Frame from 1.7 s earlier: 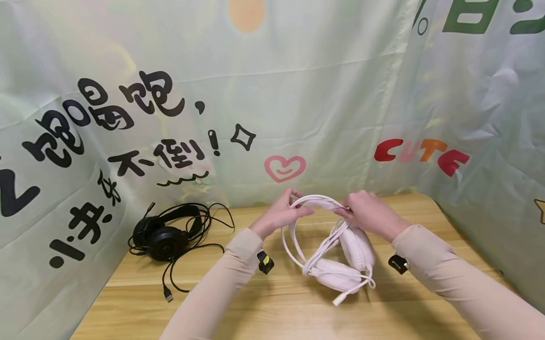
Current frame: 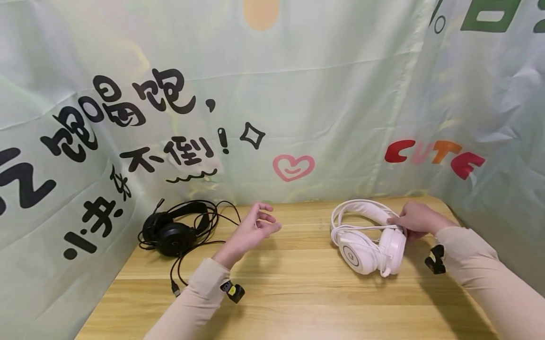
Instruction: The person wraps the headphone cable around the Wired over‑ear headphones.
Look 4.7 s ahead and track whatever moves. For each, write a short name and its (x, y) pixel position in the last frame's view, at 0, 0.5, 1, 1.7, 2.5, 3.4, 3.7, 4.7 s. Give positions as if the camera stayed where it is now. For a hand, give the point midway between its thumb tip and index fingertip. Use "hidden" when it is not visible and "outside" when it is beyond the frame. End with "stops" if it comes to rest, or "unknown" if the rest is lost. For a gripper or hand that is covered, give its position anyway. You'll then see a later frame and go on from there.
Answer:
left hand: (282, 219) (283, 225) (278, 230) (253, 231) (211, 225) (166, 218) (155, 213) (167, 221)

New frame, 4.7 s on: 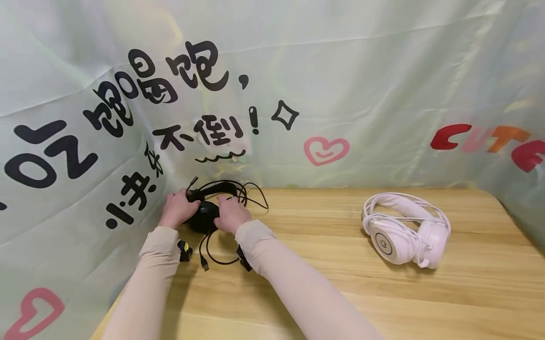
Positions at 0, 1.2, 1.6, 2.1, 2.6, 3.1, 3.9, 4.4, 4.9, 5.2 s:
black over-ear headphones: (209, 208) (209, 208) (210, 207) (213, 209) (215, 210) (218, 211) (222, 214) (229, 221) (242, 227) (254, 235)
left hand: (196, 199) (200, 202) (202, 203) (204, 204) (206, 206) (210, 208) (200, 205) (210, 212) (223, 218) (237, 222)
right hand: (219, 208) (217, 213) (218, 215) (217, 215) (213, 217) (215, 218) (220, 221) (228, 225) (245, 232) (262, 238)

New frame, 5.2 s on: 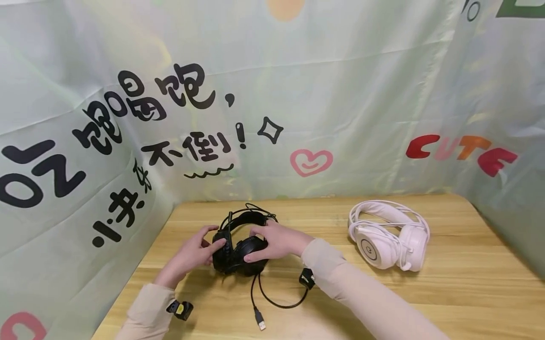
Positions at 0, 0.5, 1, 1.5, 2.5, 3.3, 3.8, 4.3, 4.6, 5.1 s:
black over-ear headphones: (243, 246) (265, 251) (279, 251) (286, 249) (296, 254) (301, 263) stops
left hand: (227, 235) (249, 245) (263, 252) (275, 256) (295, 270) (304, 288) (304, 292) (279, 261) (267, 248) (268, 247)
right hand: (251, 250) (275, 251) (293, 249) (307, 244) (326, 238) stops

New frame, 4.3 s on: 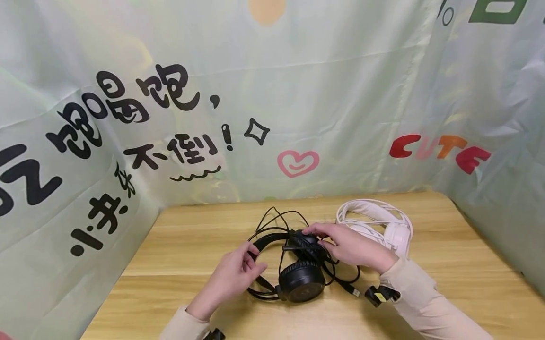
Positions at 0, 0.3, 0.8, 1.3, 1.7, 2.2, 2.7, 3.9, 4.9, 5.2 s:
black over-ear headphones: (289, 265) (288, 265) (287, 266) (287, 265) (287, 265) (283, 264) (279, 265) (272, 280) (252, 263) (250, 261)
left hand: (268, 263) (256, 250) (257, 249) (258, 256) (255, 258) (254, 244) (253, 239) (253, 237) (226, 229) (223, 228)
right hand: (314, 239) (315, 239) (316, 239) (315, 239) (315, 240) (315, 247) (312, 251) (292, 230) (344, 216) (351, 226)

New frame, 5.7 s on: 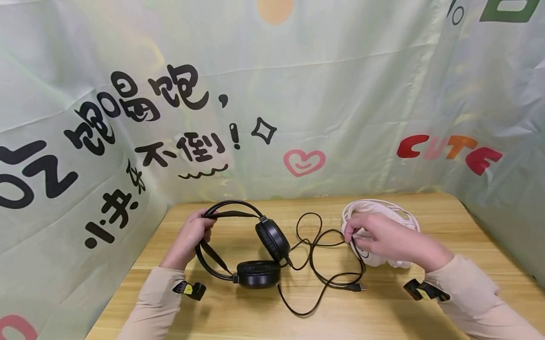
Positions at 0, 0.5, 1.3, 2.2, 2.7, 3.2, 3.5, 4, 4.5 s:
black over-ear headphones: (250, 247) (247, 245) (246, 258) (254, 281) (274, 275) (287, 234) (291, 220) (287, 209) (284, 199)
left hand: (221, 219) (216, 215) (218, 216) (231, 229) (246, 221) (241, 206) (240, 202) (237, 200) (235, 196)
right hand: (356, 243) (339, 240) (315, 261) (298, 229) (288, 211) (268, 226) (269, 226) (267, 229) (262, 237)

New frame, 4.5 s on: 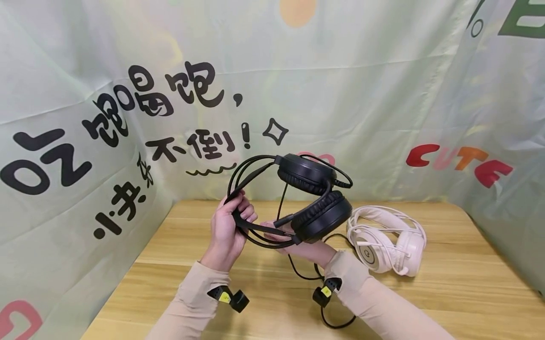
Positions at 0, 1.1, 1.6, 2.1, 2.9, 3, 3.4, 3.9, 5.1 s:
black over-ear headphones: (294, 200) (277, 177) (271, 177) (264, 181) (258, 190) (257, 191) (255, 194) (258, 199) (256, 218)
left hand: (246, 195) (235, 187) (231, 188) (226, 191) (219, 196) (219, 197) (217, 199) stops
right hand: (270, 237) (268, 254) (271, 263) (273, 276) (281, 288) (282, 289) (292, 291) (304, 292) (339, 302)

